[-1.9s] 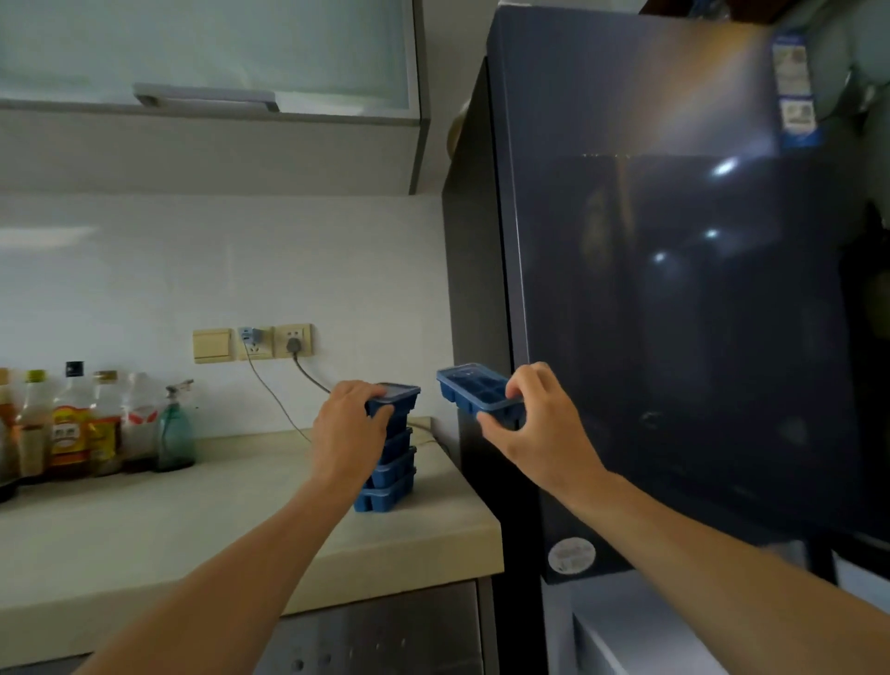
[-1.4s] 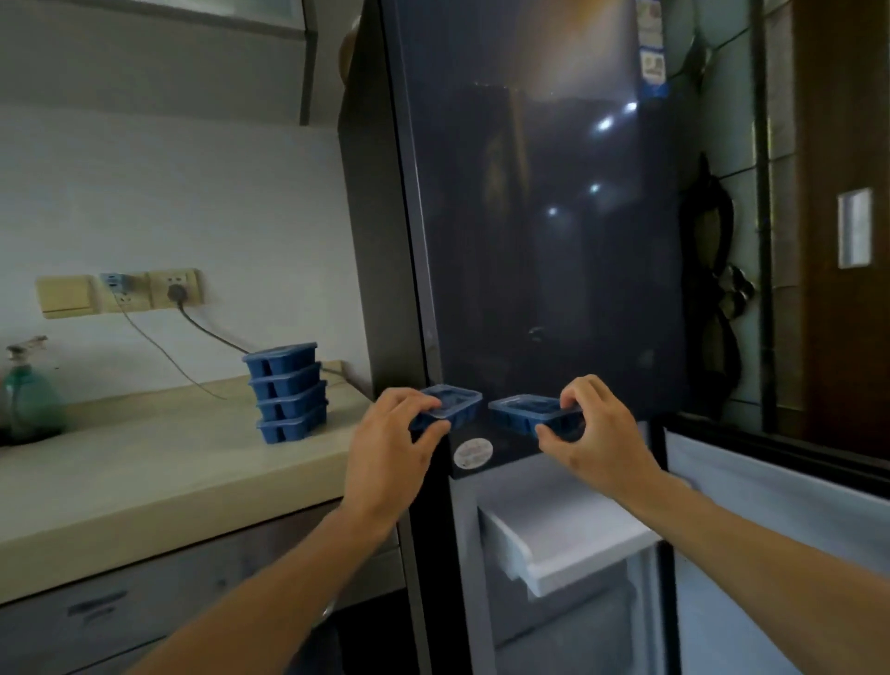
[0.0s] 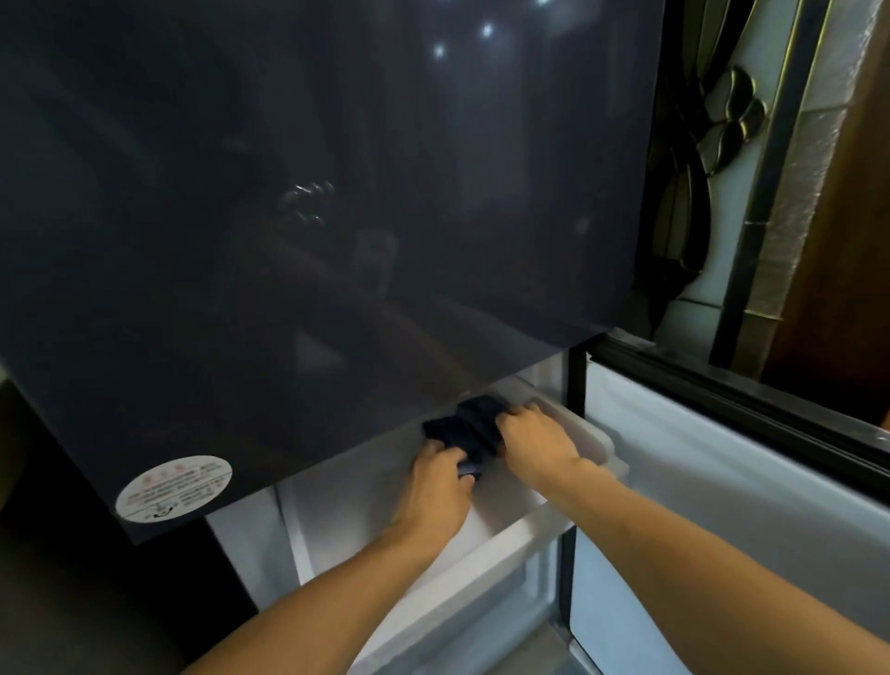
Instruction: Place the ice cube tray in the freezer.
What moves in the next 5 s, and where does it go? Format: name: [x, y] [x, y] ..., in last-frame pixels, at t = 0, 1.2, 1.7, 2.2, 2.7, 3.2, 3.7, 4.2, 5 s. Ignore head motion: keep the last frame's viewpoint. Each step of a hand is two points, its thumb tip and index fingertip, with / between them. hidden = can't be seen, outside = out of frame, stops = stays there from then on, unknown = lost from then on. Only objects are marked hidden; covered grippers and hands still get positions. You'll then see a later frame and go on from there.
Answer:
blue lidded ice cube tray: [453, 438] [452, 418] stops
blue lidded ice cube tray: outside outside outside outside outside outside [76, 604] [451, 514] [420, 459]
blue lidded ice cube tray: outside outside outside outside outside outside outside [347, 561] [370, 476]
left hand: [468, 471]/[465, 456] [359, 533]/[359, 501] outside unknown
right hand: [508, 436]/[504, 422] [445, 505]/[438, 532] outside outside outside outside outside/[44, 647] [437, 559]/[446, 511] [425, 489]/[427, 462]

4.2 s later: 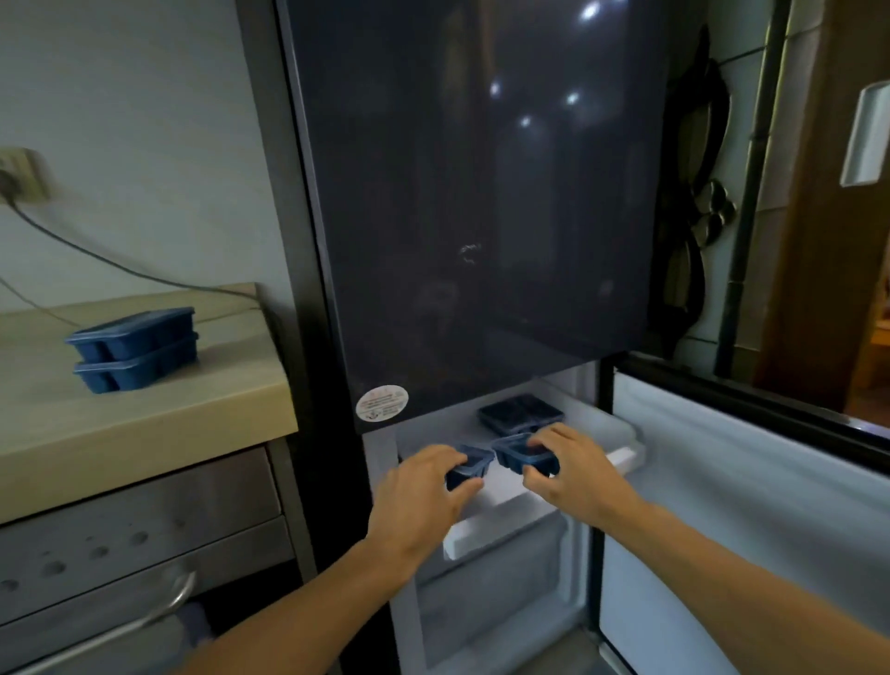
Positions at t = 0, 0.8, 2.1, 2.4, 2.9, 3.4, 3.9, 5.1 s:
blue lidded ice cube tray: [526, 451] [486, 444] [478, 437] [478, 434] [471, 431] stops
blue lidded ice cube tray: [466, 465] [453, 449] [445, 442] stops
blue lidded ice cube tray: [133, 334] [133, 334] [133, 334] [133, 334] [133, 334] [130, 335] [174, 314] [456, 398]
blue lidded ice cube tray: [139, 366] [139, 366] [139, 366] [139, 366] [139, 366] [139, 366] [139, 366] [354, 373]
left hand: [482, 474]/[466, 449] [468, 449]/[459, 443] [467, 466]/[466, 444] [466, 467]/[468, 439] [425, 467]/[430, 446] outside outside [348, 402]/[352, 363]
right hand: [521, 468]/[524, 446] [494, 458]/[494, 441] [501, 457]/[486, 443] [500, 460]/[481, 432] [451, 429]/[484, 449] [2, 352]/[100, 325] [100, 333]/[135, 342] [459, 423]/[463, 396]

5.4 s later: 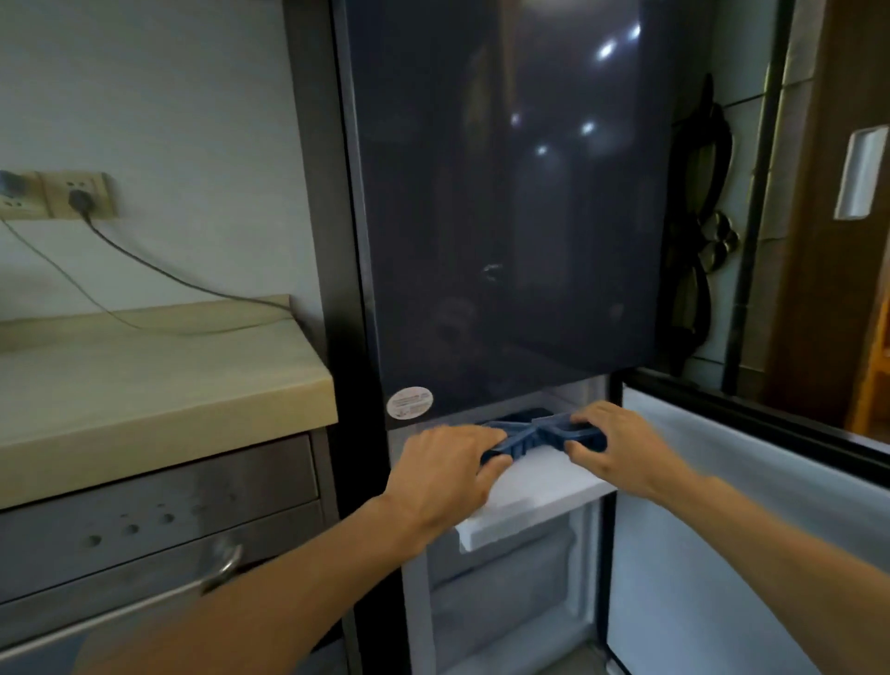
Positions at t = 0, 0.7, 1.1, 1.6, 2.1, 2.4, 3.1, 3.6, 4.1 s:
blue lidded ice cube tray: [567, 431] [590, 438] [589, 436] [583, 425] [583, 425] [583, 425] hidden hidden hidden
blue lidded ice cube tray: [506, 441] [553, 445] [567, 447] [555, 437] [555, 437] [555, 437] hidden hidden hidden
shallow white freezer drawer: [528, 483] [528, 483] [528, 483] [528, 483] [510, 451] [493, 436] [493, 432] [493, 432] hidden
dark freezer door with white lining: [758, 536] [758, 536] [758, 536] [758, 536] [758, 536] [758, 536] [810, 596] [755, 608] [566, 563]
left hand: [509, 452]/[500, 441] [568, 460]/[545, 455] [561, 473]/[565, 482] [573, 484]/[573, 475] [509, 490]/[512, 468] [481, 507]/[487, 474] [532, 481]/[521, 473] [464, 449]/[447, 438] [319, 445]/[299, 384]
right hand: [566, 446]/[568, 430] [588, 457]/[593, 446] [590, 457]/[596, 463] [583, 493]/[587, 474] [540, 476]/[557, 463] [524, 472]/[531, 440] [750, 432]/[798, 398] [707, 484]/[756, 447] [497, 450]/[533, 423]

